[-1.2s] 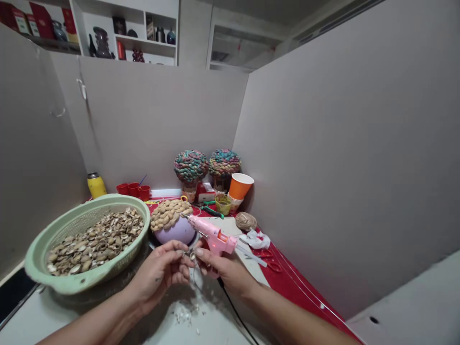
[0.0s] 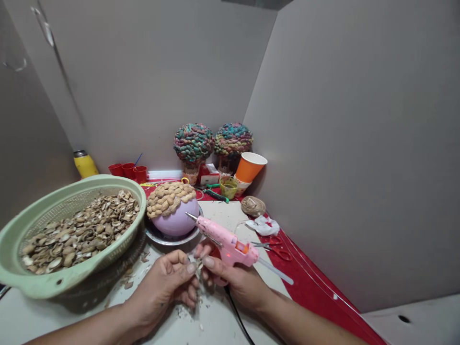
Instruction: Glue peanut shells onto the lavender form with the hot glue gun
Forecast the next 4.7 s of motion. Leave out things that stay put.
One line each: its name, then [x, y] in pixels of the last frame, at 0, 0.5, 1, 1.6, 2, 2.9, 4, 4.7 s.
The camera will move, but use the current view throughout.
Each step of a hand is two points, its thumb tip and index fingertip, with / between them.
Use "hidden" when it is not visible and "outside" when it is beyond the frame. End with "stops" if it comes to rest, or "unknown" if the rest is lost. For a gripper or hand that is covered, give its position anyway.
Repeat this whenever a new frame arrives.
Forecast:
pink hot glue gun: [227, 242] [223, 249] [219, 259] [218, 266] [231, 236] [223, 252] [244, 233] [247, 230]
peanut shell piece: [198, 267] [192, 265] [192, 282] [193, 288] [203, 321] outside stops
left hand: [200, 264]/[193, 274] [190, 253]/[192, 275] [200, 269]/[192, 269] [199, 271]/[192, 269] [207, 287]/[192, 297] [195, 280]/[201, 278] [182, 266]/[176, 292] [196, 295]/[202, 310]
right hand: [206, 257]/[200, 263] [203, 268]/[198, 264] [197, 283]/[192, 291] [201, 278]/[207, 284] [213, 244]/[222, 255] [204, 269]/[205, 276] [221, 244]/[214, 251] [223, 238]/[219, 235]

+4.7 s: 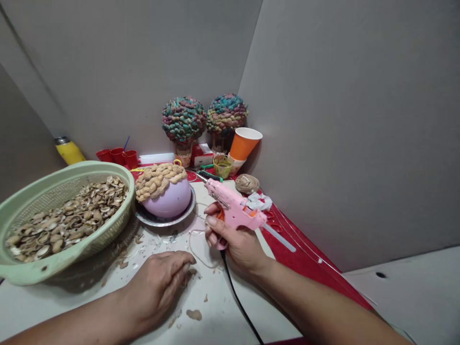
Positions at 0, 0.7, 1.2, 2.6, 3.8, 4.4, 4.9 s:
pink hot glue gun: [234, 206] [208, 234] [230, 205] [222, 212] [218, 218] [209, 228] [207, 232]
peanut shell piece: [194, 314] [194, 314] [194, 314] hidden [188, 239] [185, 244] [184, 246]
left hand: [185, 270]/[191, 282] [176, 257]/[185, 260] [174, 247]/[179, 252] [199, 315]/[199, 333] [185, 246]/[180, 241] [187, 249]/[179, 246] [184, 252]/[180, 250]
right hand: [209, 216]/[207, 213] [190, 255]/[176, 250] [209, 214]/[205, 212] [201, 223]/[198, 223] [197, 229]/[194, 234] [190, 241]/[189, 249] [188, 245]/[189, 253]

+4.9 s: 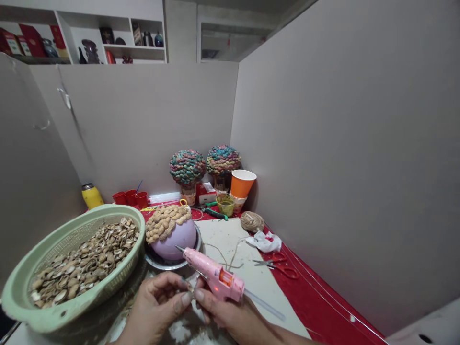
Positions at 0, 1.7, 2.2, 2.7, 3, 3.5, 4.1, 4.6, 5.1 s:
pink hot glue gun: [213, 276] hidden [210, 284] [210, 286] [210, 285] [211, 284] stops
peanut shell piece: [193, 290] [174, 262] [177, 269] [176, 268] [176, 269] [175, 270] [173, 269] [172, 266] [171, 265]
left hand: [193, 296]/[189, 296] [172, 263]/[171, 265] [173, 271]/[172, 267] [173, 271]/[173, 265] [172, 272]/[173, 265] [170, 275]/[170, 267] [168, 273]/[167, 265] [166, 270]/[166, 261] [167, 268]/[165, 260]

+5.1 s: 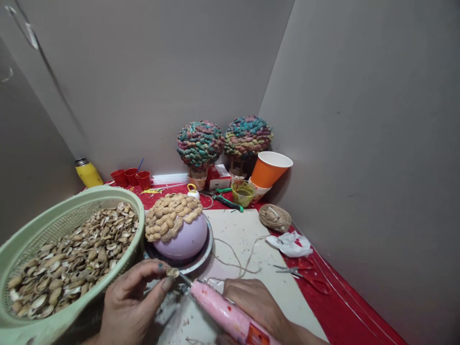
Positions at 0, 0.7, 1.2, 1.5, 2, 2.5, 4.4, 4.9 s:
pink hot glue gun: [230, 315] [229, 317] [227, 318] [228, 317] [230, 317] [231, 316] [247, 270] [246, 264]
left hand: [166, 280]/[165, 273] [170, 282]/[171, 276] [171, 282]/[173, 277] [170, 282]/[171, 276] [168, 280]/[168, 272] [165, 280]/[165, 272] unknown
right hand: [222, 336]/[238, 331] [227, 332]/[239, 334] [223, 335]/[240, 335] [221, 330]/[239, 334] [219, 330]/[238, 332] [220, 330]/[234, 331] [243, 256]/[238, 232] [173, 198]/[167, 192]

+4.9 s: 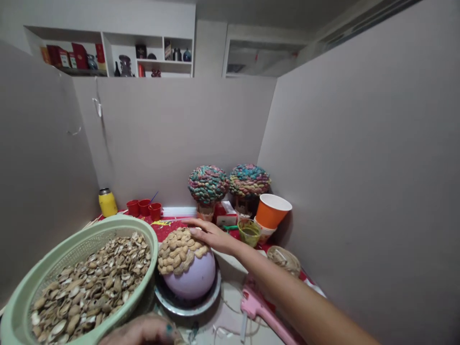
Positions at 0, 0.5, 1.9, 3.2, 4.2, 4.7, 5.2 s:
lavender ball form partly covered in peanut shells: [187, 265] [186, 269] [189, 271] [195, 275] stops
right hand: [189, 231]/[182, 225] [183, 236]/[184, 233] [183, 237]/[185, 234] [197, 259]/[191, 262] [199, 257]/[191, 256] [199, 258]/[192, 261] [199, 279]/[191, 243]

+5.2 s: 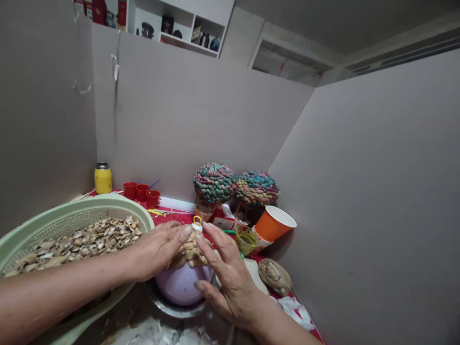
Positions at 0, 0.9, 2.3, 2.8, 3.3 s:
lavender ball form partly covered in peanut shells: [185, 271] [186, 267] [176, 252] stops
left hand: [193, 230]/[200, 234] [190, 221]/[200, 229] unknown
right hand: [201, 281]/[200, 241] [228, 274]/[222, 247] unknown

